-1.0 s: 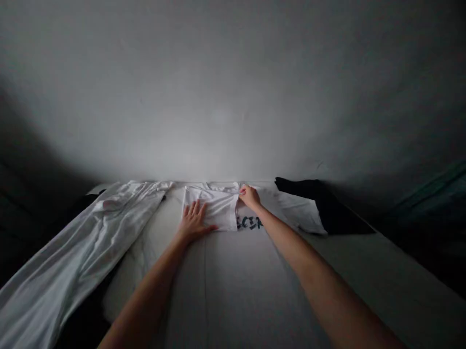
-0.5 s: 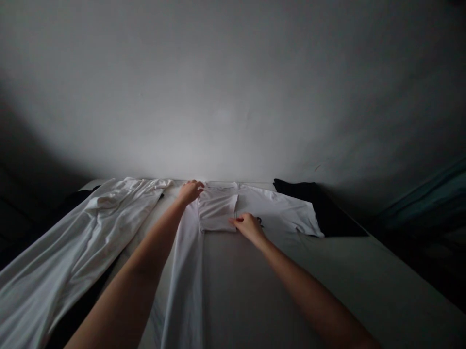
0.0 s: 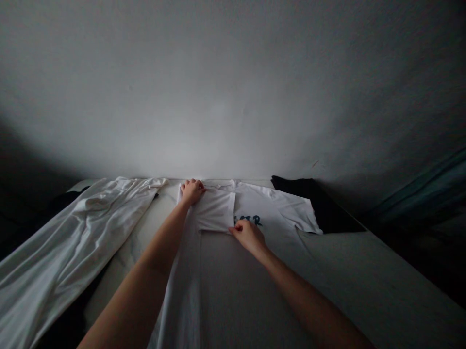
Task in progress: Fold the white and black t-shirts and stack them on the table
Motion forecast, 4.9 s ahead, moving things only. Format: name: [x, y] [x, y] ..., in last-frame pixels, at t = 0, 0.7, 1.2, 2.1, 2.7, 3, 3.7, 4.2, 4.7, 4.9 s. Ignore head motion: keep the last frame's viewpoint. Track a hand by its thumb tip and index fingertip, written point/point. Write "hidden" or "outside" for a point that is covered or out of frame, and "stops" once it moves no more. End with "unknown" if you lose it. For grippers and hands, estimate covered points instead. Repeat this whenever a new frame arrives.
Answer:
white t-shirt with blue lettering: [233, 255] [229, 257] [230, 252] [237, 261] [234, 260] [231, 255] [222, 254] [233, 251] [235, 260] [236, 260]
left hand: [204, 189]/[202, 189] [205, 216]/[199, 202] [195, 196]/[192, 186] [220, 239]/[223, 222] [226, 261]/[227, 232] [192, 208]/[195, 210] [179, 200]/[185, 192] [187, 196]/[186, 187] [197, 199]/[202, 190] [200, 207]/[206, 198]
right hand: [230, 228]/[231, 232] [202, 202]/[206, 194] [201, 203]/[205, 191] [216, 210]/[211, 209] [189, 202]/[186, 193] [186, 188]/[185, 187] [183, 182]/[183, 180] [188, 197]/[187, 188] [202, 210]/[208, 195] [204, 231]/[202, 216]

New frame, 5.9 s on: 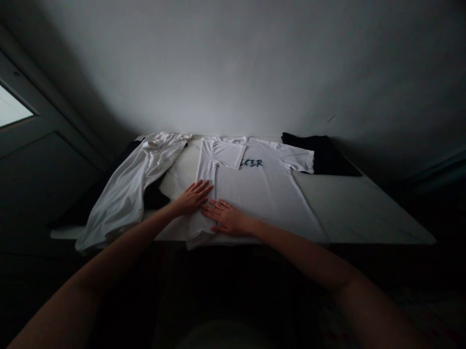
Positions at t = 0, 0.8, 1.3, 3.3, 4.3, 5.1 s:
white t-shirt with blue lettering: [251, 192] [246, 194] [245, 193] [241, 184] [239, 188] [235, 191]
left hand: [206, 199]/[212, 187] [195, 251]/[198, 248] [186, 257]/[191, 258] [298, 150]/[296, 152] unknown
right hand: [210, 230]/[200, 213] [209, 244]/[203, 245] [211, 249]/[207, 251] unknown

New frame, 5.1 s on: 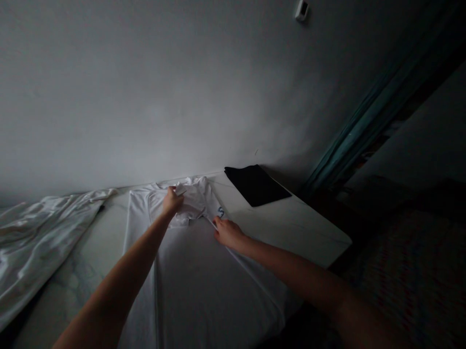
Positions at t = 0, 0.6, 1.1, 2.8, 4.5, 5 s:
white t-shirt with blue lettering: [191, 260] [189, 260] [184, 258] [183, 254] [183, 258] [182, 259]
right hand: [218, 231]/[214, 225] [208, 209]/[204, 206] [206, 211]/[206, 201] [198, 189]/[197, 183] [196, 189]/[196, 184] [195, 190]/[195, 184]

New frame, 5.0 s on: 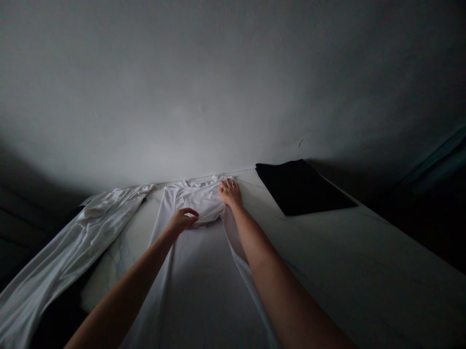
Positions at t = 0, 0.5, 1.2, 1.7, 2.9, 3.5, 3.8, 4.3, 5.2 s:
white t-shirt with blue lettering: [200, 257] [201, 257] [206, 254] [204, 250] [205, 252] [203, 272] [199, 276] [195, 298] [200, 272]
left hand: [202, 217]/[198, 217] [200, 224]/[200, 219] [187, 195]/[188, 194] [191, 194]/[193, 190] [238, 196]/[245, 192] [249, 224]/[252, 213] [262, 311]/[271, 294] outside [254, 243]/[250, 222]
right hand: [219, 187]/[221, 181] [217, 188]/[222, 181] [216, 217]/[214, 216] [218, 217]/[213, 218] [228, 207]/[227, 195] [244, 272]/[246, 264] outside/[302, 337] outside outside

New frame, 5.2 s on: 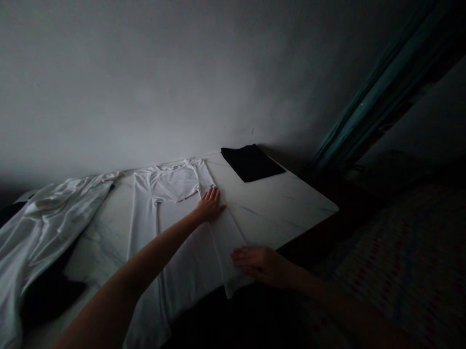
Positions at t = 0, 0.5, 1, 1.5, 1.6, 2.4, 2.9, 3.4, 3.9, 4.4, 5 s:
left hand: [224, 203]/[220, 190] [245, 257]/[245, 225] [243, 248]/[251, 232] [213, 241]/[223, 226] [216, 254]/[228, 237] [245, 288]/[257, 270] [243, 304]/[250, 292] unknown
right hand: [243, 270]/[226, 260] [193, 177]/[192, 171] [189, 171]/[189, 164] [202, 203]/[199, 193] [208, 216]/[203, 203] [247, 285]/[255, 261] [266, 285]/[256, 277] [212, 209]/[208, 197] [227, 214]/[222, 204] [211, 193]/[210, 184] [184, 174]/[184, 168]

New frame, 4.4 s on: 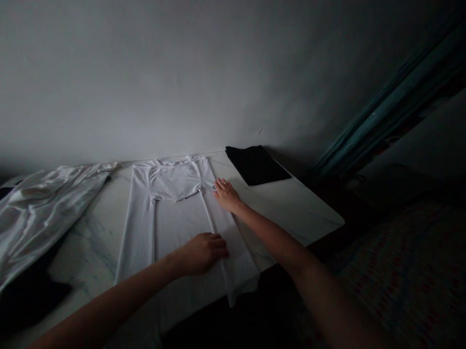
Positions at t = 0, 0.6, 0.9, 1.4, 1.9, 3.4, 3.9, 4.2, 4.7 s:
white t-shirt with blue lettering: [182, 225] [184, 222] [180, 219] [181, 218] [180, 218] [183, 232] [182, 235] [183, 240] [177, 237]
left hand: [222, 252]/[225, 254] [175, 179]/[175, 170] [174, 180]/[174, 171] [140, 168]/[140, 167] [141, 166]/[141, 163] [149, 289]/[159, 258] [119, 348]/[155, 322] outside/[157, 331] outside
right hand: [213, 194]/[212, 184] [185, 171]/[186, 164] [185, 175]/[186, 167] [149, 178]/[148, 171] [150, 176]/[152, 168] [215, 254]/[208, 233] [249, 273]/[231, 275] [248, 287]/[232, 292] [246, 272]/[235, 269]

